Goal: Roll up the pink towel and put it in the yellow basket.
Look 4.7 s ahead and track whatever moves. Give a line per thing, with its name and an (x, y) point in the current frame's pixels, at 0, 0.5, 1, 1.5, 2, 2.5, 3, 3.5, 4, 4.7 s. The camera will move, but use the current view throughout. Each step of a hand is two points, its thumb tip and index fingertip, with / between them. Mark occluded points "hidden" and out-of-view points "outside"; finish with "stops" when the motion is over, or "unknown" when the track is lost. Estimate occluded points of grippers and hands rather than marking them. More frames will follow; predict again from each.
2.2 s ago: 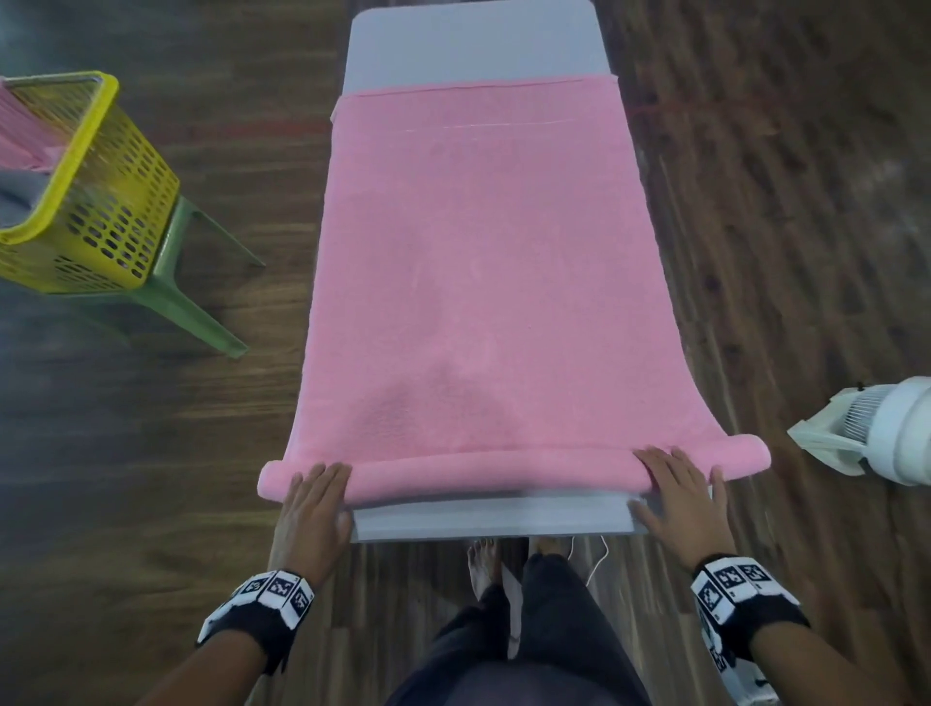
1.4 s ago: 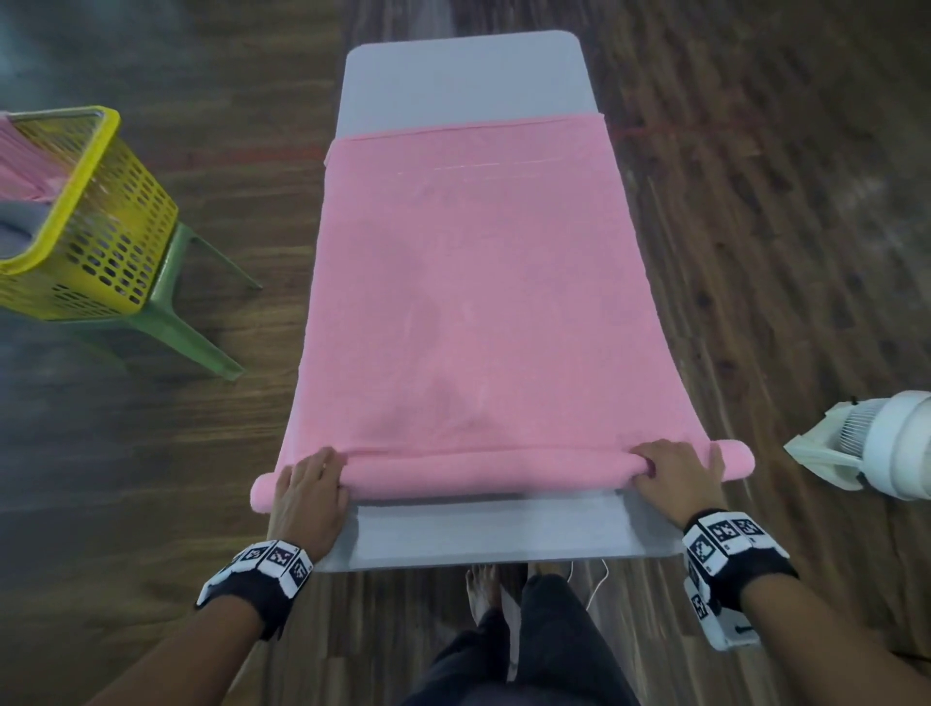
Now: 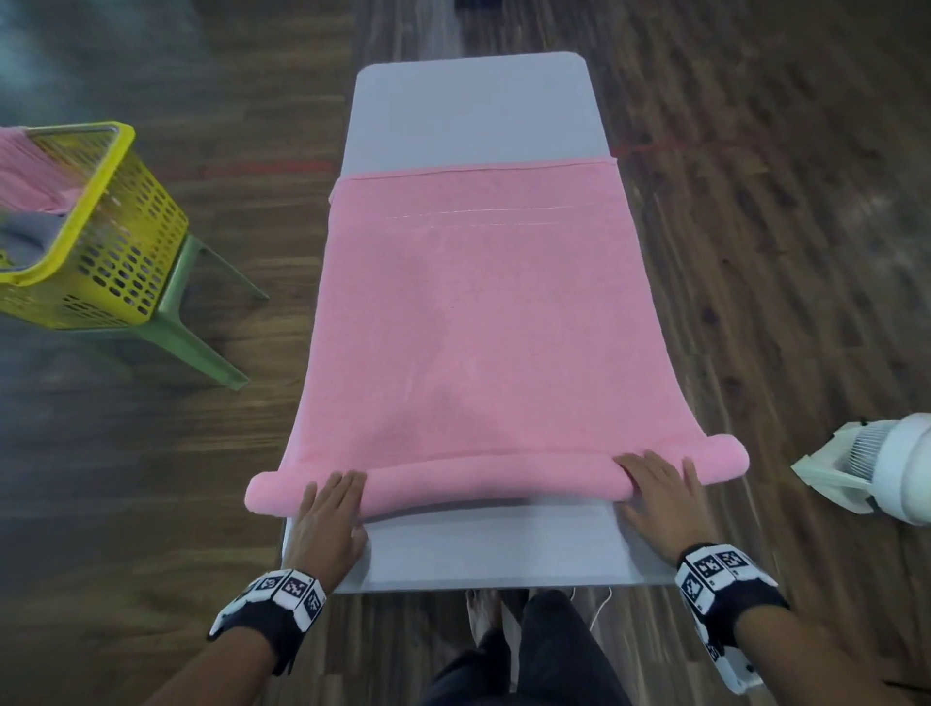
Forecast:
pink towel: (487, 342) (489, 363) (488, 365) (488, 373) (490, 376) (488, 376) (488, 386) (489, 398) (491, 418) (489, 416)
left hand: (354, 544)/(359, 490) (351, 525)/(356, 503) (360, 521)/(360, 503) (362, 532)/(364, 509) (365, 545)/(365, 498) (366, 513)/(367, 473) (380, 496)/(367, 452) (369, 447)/(365, 427) (362, 453)/(360, 429) (376, 458)/(361, 429)
right hand: (621, 508)/(617, 466) (632, 489)/(616, 470) (621, 502)/(616, 479) (619, 517)/(614, 484) (617, 516)/(610, 477) (604, 489)/(605, 447) (590, 464)/(601, 430) (601, 433)/(603, 412) (614, 436)/(609, 411) (594, 436)/(603, 405)

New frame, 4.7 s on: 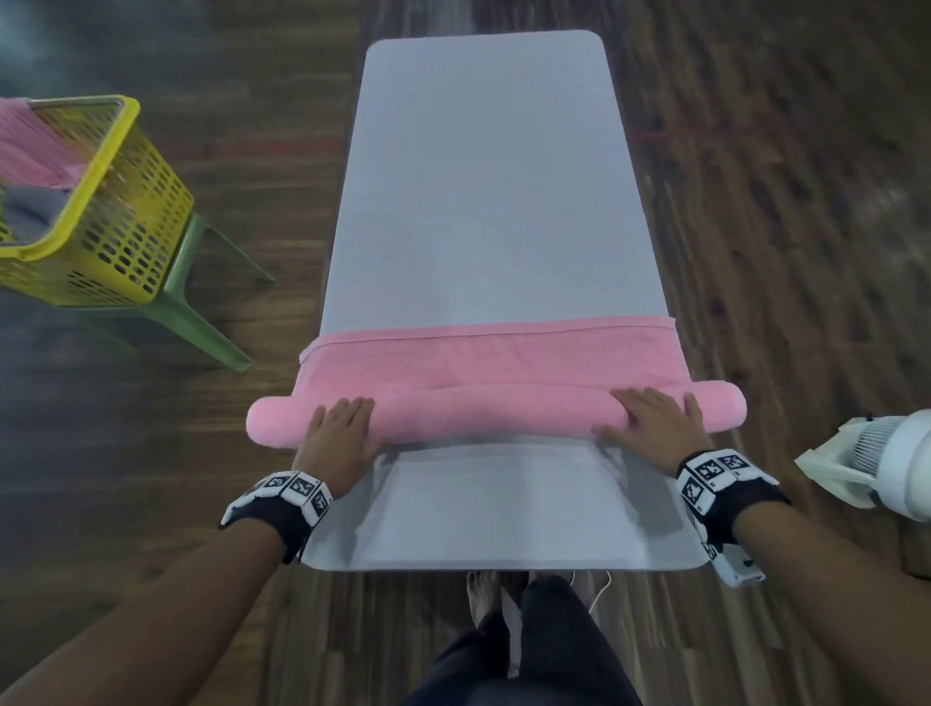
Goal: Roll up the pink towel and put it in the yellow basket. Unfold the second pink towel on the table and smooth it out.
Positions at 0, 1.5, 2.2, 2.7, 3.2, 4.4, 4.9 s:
pink towel: (498, 400) (500, 363) (505, 442) (473, 434) hidden hidden hidden
left hand: (383, 439)/(368, 411) (449, 455)/(419, 462) (493, 475)/(478, 502) (421, 595)/(431, 574) unknown
right hand: (603, 423)/(612, 392) (540, 447)/(566, 428) (514, 479)/(536, 465) (452, 467)/(496, 403) unknown

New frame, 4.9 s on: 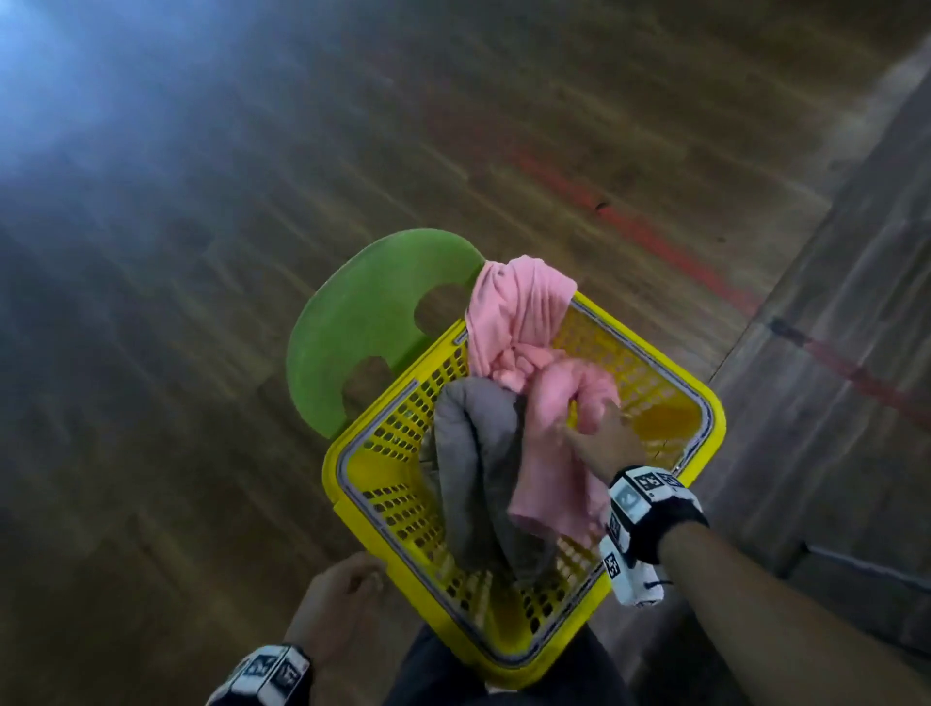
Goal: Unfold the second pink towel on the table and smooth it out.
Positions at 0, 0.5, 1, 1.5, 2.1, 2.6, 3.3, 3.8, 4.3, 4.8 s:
pink towel: (516, 320) (509, 324) (506, 312) (496, 314) (604, 227) outside hidden hidden hidden hidden

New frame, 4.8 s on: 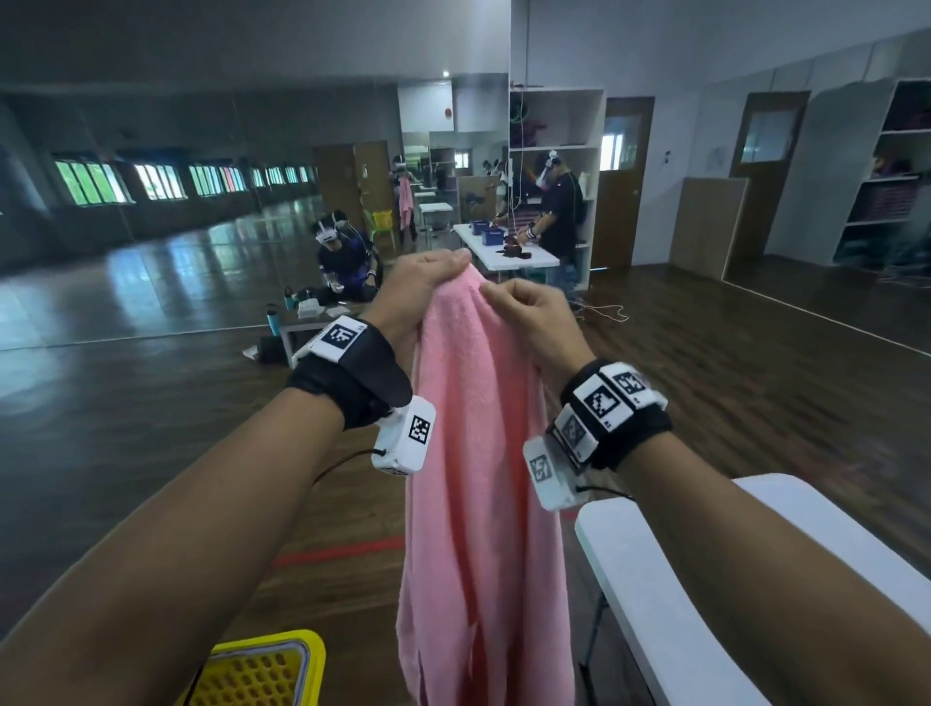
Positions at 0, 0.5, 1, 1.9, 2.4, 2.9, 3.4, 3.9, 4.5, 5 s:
pink towel: (483, 502) (477, 492) (481, 497) (436, 467) (418, 425) (409, 381) (457, 411) (478, 415) (507, 404) (503, 419)
left hand: (467, 257)/(479, 272) (460, 265)/(468, 288) (486, 304)/(492, 333) (414, 273)/(427, 293) (385, 225)/(398, 256) (418, 163)/(422, 197) (418, 221)/(435, 235) (424, 200)/(452, 205) (485, 189)/(507, 212) (494, 201)/(522, 222)
right hand: (480, 292)/(484, 316) (476, 289)/(478, 323) (472, 269)/(482, 308) (430, 286)/(442, 327) (388, 231)/(407, 275) (396, 114)/(408, 172) (410, 208)/(427, 257) (436, 167)/(450, 218) (487, 174)/(497, 216) (517, 176)/(513, 207)

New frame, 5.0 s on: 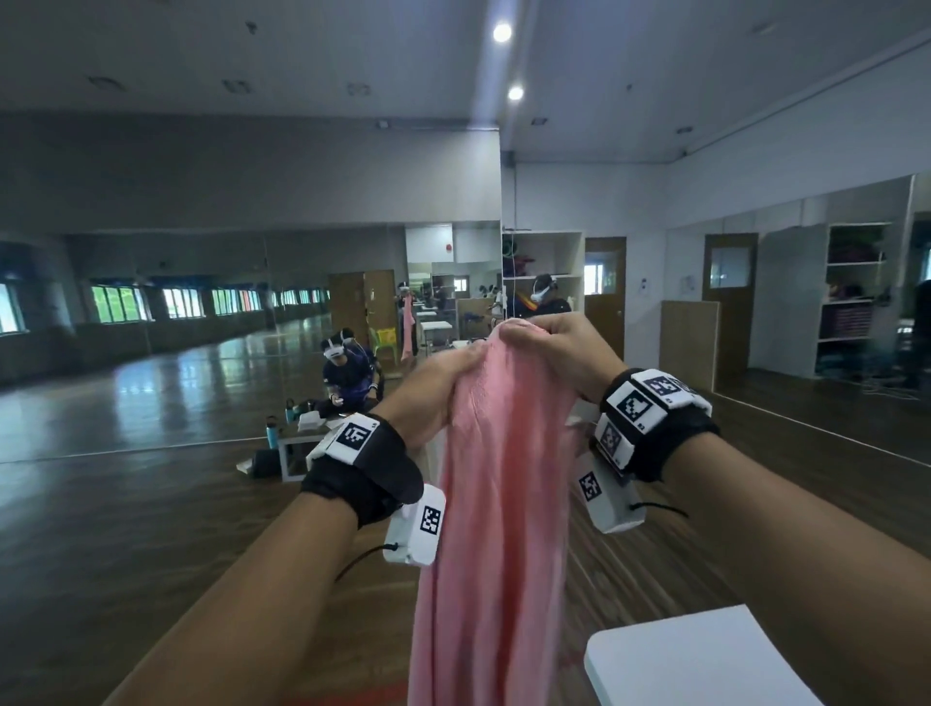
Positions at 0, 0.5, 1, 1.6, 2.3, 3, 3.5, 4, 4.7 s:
pink towel: (498, 524) (498, 545) (500, 532) (503, 543) (494, 546) (455, 546) (450, 560) (479, 562) (497, 583)
left hand: (486, 345)/(509, 358) (500, 350)/(515, 364) (462, 317)/(474, 349) (454, 349)/(467, 365) (470, 377)/(460, 389) (476, 355)/(462, 377) (473, 364)/(461, 388) (480, 426)/(477, 432) (445, 425)/(442, 430)
right hand: (503, 327)/(502, 347) (497, 333)/(497, 299) (494, 369)/(485, 388) (500, 394)/(498, 422) (497, 415)/(493, 415) (474, 454)/(466, 474) (457, 441)/(455, 451) (485, 422)/(481, 429) (546, 504)/(562, 532)

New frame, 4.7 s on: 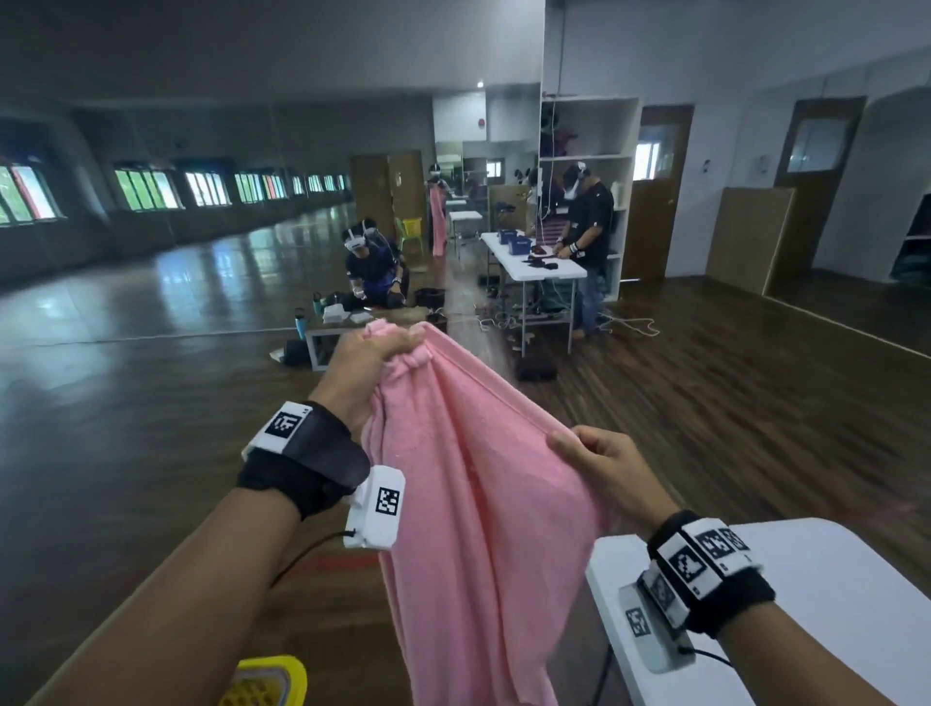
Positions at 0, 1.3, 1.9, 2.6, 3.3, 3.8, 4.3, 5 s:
pink towel: (480, 524) (620, 388) (680, 439) (767, 620) outside outside outside outside
left hand: (425, 337)/(422, 344) (582, 297)/(583, 299) (599, 398)/(591, 413) outside unknown
right hand: (548, 438)/(566, 468) (704, 302)/(697, 297) (802, 406)/(783, 397) outside unknown

